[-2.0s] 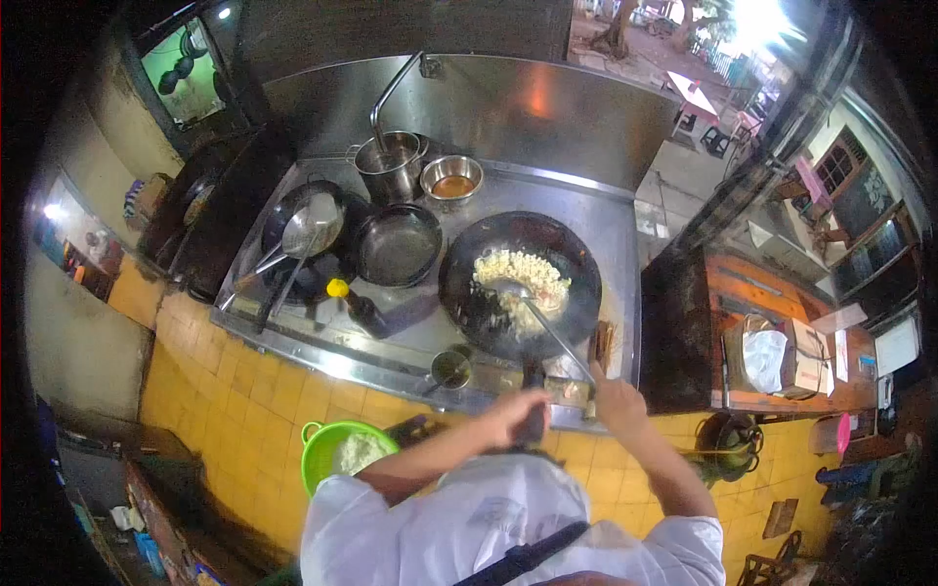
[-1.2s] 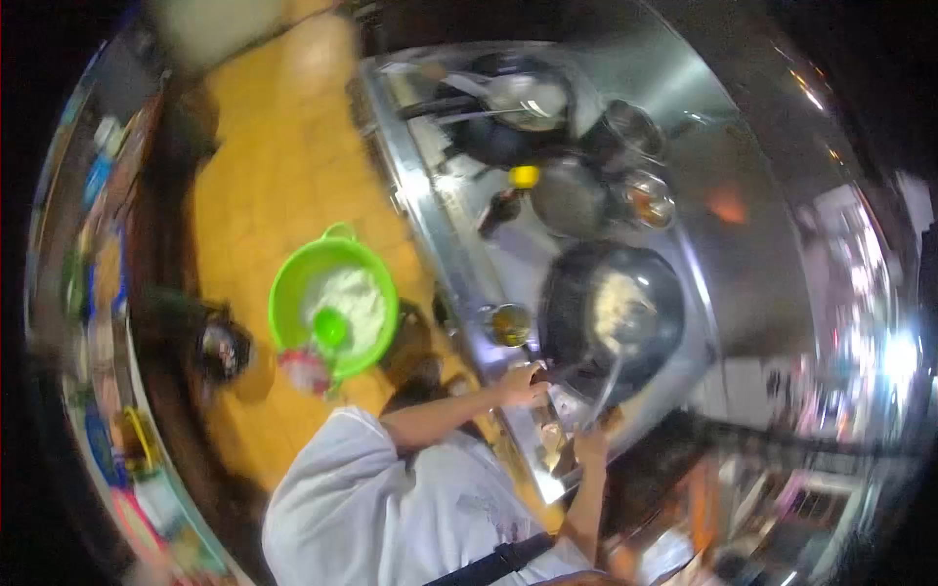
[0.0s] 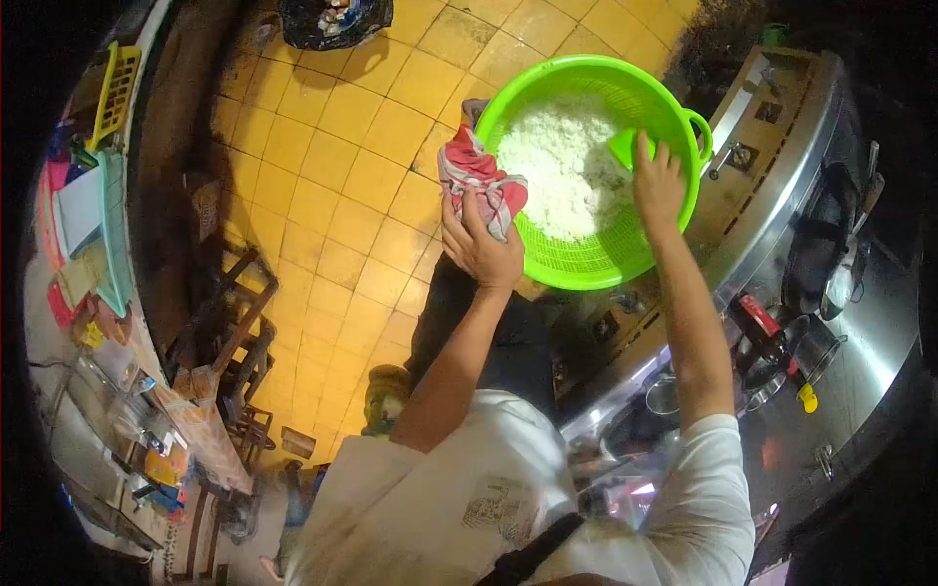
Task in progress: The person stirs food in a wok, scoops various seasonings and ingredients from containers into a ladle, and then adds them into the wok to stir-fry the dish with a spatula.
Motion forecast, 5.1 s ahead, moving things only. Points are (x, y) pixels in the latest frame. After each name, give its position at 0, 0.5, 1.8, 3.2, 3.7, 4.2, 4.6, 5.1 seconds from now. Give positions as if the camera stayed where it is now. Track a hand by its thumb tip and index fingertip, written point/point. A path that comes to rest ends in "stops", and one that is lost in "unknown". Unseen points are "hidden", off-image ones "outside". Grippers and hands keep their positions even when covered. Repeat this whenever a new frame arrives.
small green scoop cup: (630, 148) (548, 180) (581, 127) (540, 128) (563, 200) (559, 121) (535, 162) (542, 210)
right hand: (649, 161)/(645, 129) (573, 193)/(560, 157) (586, 143)/(579, 111) (550, 139)/(545, 109) (577, 214)/(575, 179) (567, 138)/(562, 102) (532, 181)/(518, 148) (552, 230)/(561, 183)

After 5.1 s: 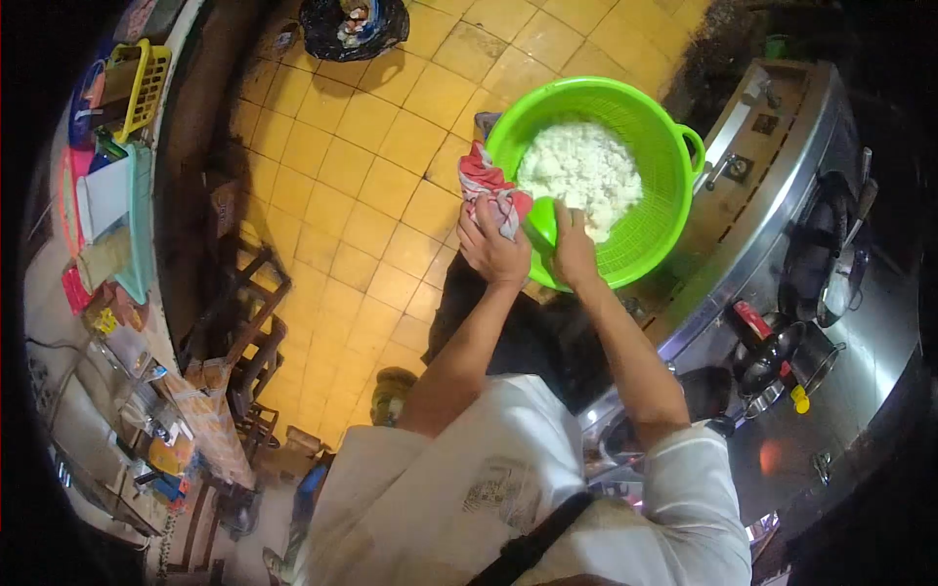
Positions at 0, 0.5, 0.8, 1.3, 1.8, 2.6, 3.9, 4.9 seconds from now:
green plastic colander of rice: (588, 183) (587, 183) (586, 184) (588, 184) (587, 183) (589, 183) (589, 185) (602, 197)
small green scoop cup: (545, 218) (610, 170) (596, 172) (603, 134) (573, 150) (548, 166) stops
red and white cloth: (492, 190) (494, 188) (494, 189) (495, 187) (494, 188) (493, 189) (494, 187) (508, 220)
left hand: (510, 220)/(479, 191) (511, 221)/(479, 190) (511, 221)/(480, 192) (511, 219)/(482, 190) (509, 220)/(478, 192) (512, 219)/(481, 189) (514, 216)/(482, 188) (539, 211)/(520, 182)
right hand: (554, 237)/(562, 194) (624, 182)/(634, 149) (606, 188)/(615, 159) (621, 150)/(613, 119) (578, 160)/(570, 134) (559, 141)/(565, 127) (565, 195)/(592, 166) (636, 494)/(648, 498)

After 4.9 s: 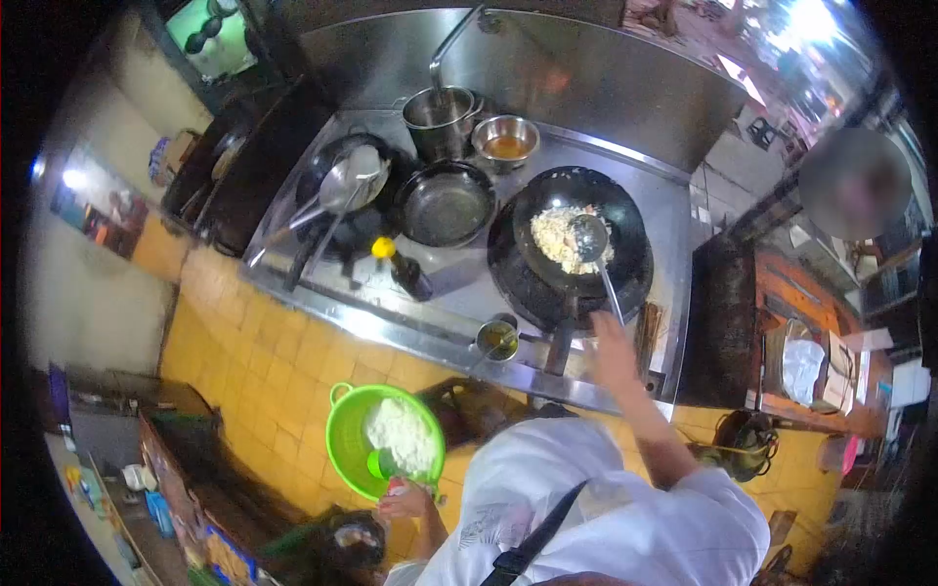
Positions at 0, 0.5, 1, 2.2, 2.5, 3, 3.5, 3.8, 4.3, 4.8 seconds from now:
long metal ladle: (602, 272) (621, 272) (625, 236) (590, 214) (599, 219) (611, 234) (618, 225) (613, 205) (607, 204) (604, 198)
left hand: (397, 475)/(374, 495) (413, 400)/(383, 401) (418, 436)/(390, 440) (441, 465)/(422, 476) (445, 459)/(425, 467) (446, 456)/(426, 455) (445, 451)/(427, 449) (448, 456)/(428, 456) (447, 452)/(433, 449) (447, 454)/(436, 453)
right hand: (591, 334)/(594, 311) (628, 351)/(637, 342) (683, 225)/(662, 218) (644, 125)/(627, 145) (628, 147)/(619, 162) (643, 135)/(634, 156) (631, 150)/(621, 166) (644, 149)/(631, 164) (644, 116)/(632, 131) (631, 115)/(622, 134)

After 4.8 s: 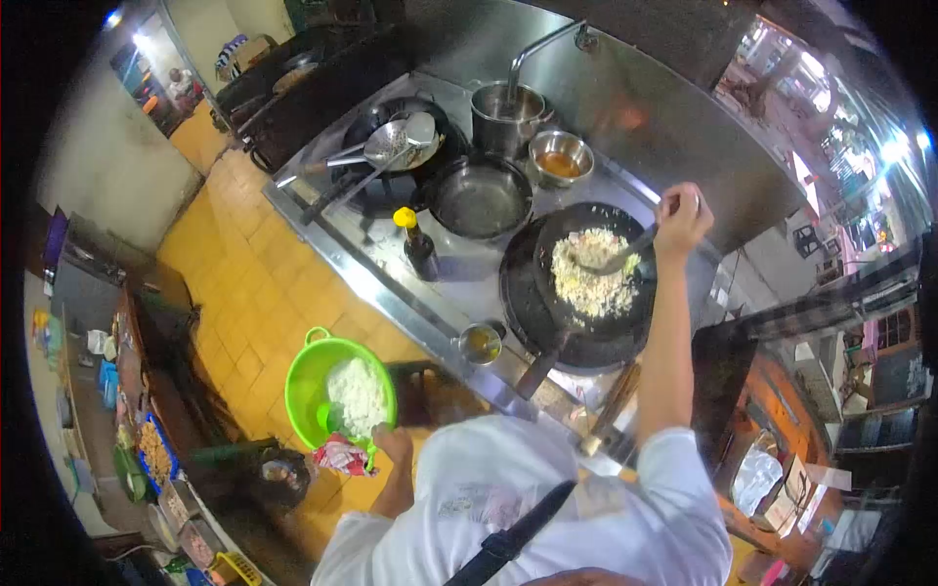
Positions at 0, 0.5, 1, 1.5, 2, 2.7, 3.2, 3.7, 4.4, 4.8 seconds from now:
long metal ladle: (630, 251) (631, 255) (627, 266) (631, 284) (651, 261) (627, 265) (624, 279) (636, 267) (631, 277) (635, 290)
left hand: (394, 432)/(384, 427) (396, 426)/(385, 422) (396, 422)/(386, 417) (396, 425)/(388, 419) (395, 425)/(385, 420) (394, 420)/(383, 418) (393, 417)/(382, 414) (396, 412)/(385, 407) (400, 408)/(388, 402) (400, 400)/(390, 395)
right hand: (686, 181)/(670, 196) (671, 179)/(658, 192) (661, 208)/(649, 220) (683, 214)/(670, 227) (715, 203)/(701, 214) (693, 211)/(677, 222) (681, 224)/(665, 234) (705, 220)/(687, 228) (705, 265)/(673, 259) (682, 276)/(662, 270)

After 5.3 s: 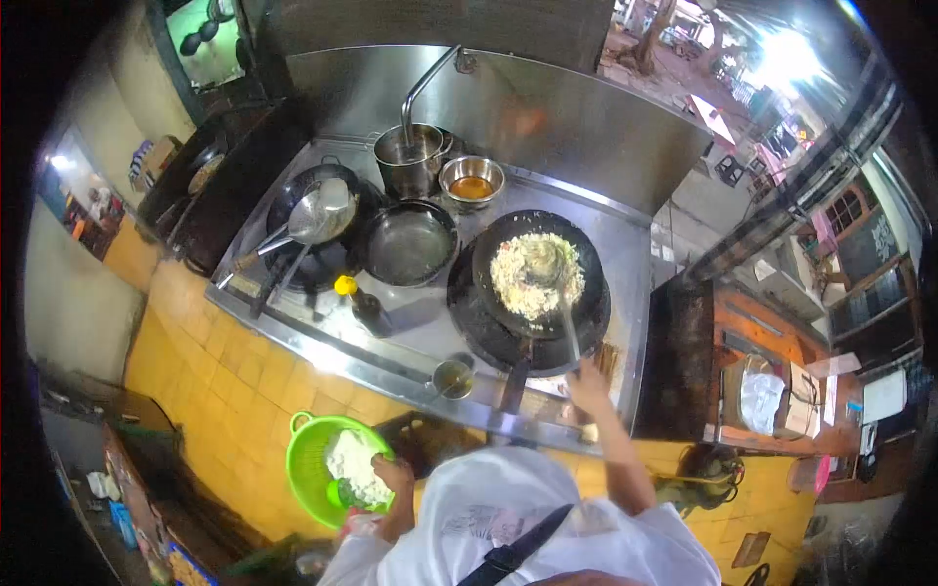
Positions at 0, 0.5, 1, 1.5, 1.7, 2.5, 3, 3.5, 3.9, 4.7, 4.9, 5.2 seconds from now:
black wok with long handle: (536, 274) (536, 274) (543, 277) (546, 281) (544, 281) (537, 281) (537, 280) (546, 315) (559, 318) (542, 280) (538, 278) (536, 275)
long metal ladle: (564, 312) (571, 324) (566, 334) (584, 311) (585, 329) (580, 313) (573, 313) (582, 367) (581, 358) (578, 319) (581, 320) (568, 325)
left hand: (397, 457)/(384, 452) (407, 444)/(402, 436) (513, 389)/(500, 377) (533, 380)/(530, 379) (532, 382)/(528, 384) (532, 380)/(528, 381) (536, 374)/(531, 377) (536, 389)/(534, 396) (554, 408)/(551, 418) (532, 377)/(527, 377) stops
right hand: (574, 371)/(582, 354) (604, 392)/(609, 368) (594, 388)/(597, 369) (600, 365)/(603, 350) (604, 358)/(604, 347) (605, 331)/(605, 325) (585, 370)/(593, 351) (633, 426)/(624, 398) (622, 426)/(621, 405) (595, 388)/(603, 362) (596, 381)/(603, 354) (568, 386)/(566, 384)

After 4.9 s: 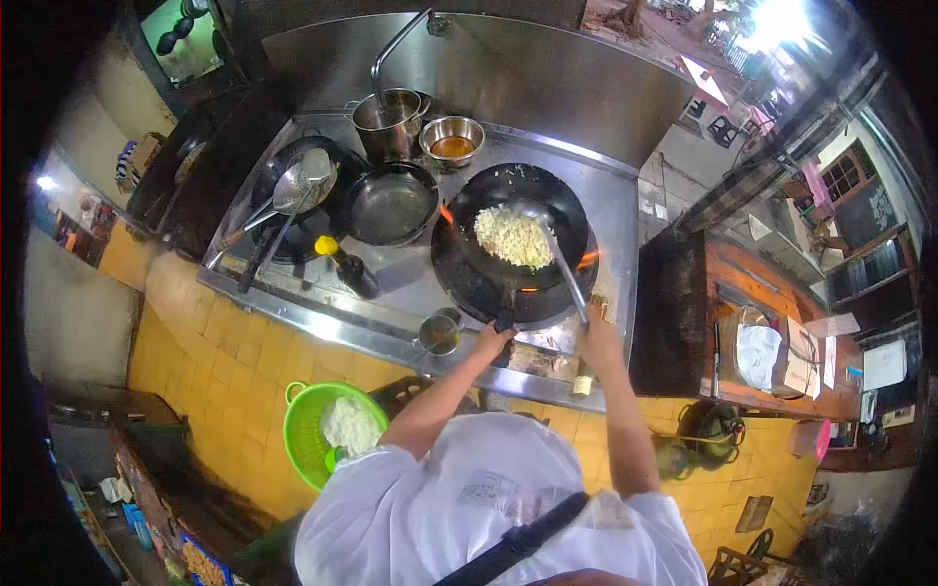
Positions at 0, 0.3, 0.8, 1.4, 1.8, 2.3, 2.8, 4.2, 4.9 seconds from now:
black wok with long handle: (519, 227) (516, 224) (515, 223) (510, 246) (525, 247) (527, 226) (527, 227) hidden hidden
long metal ladle: (564, 267) (551, 273) (529, 273) (540, 293) (566, 279) (562, 264) (556, 276) outside outside
left hand: (518, 324)/(511, 325) (518, 326)/(511, 326) (518, 326)/(513, 327) (525, 362)/(524, 371) (525, 375)/(523, 379) (516, 326)/(510, 324) (500, 363)/(489, 356) outside outside
right hand: (582, 329)/(588, 302) (554, 336)/(552, 334) (558, 346)/(557, 325) (591, 374)/(591, 339) (606, 365)/(610, 334) (588, 328)/(592, 303) (568, 333)/(566, 334) outside outside

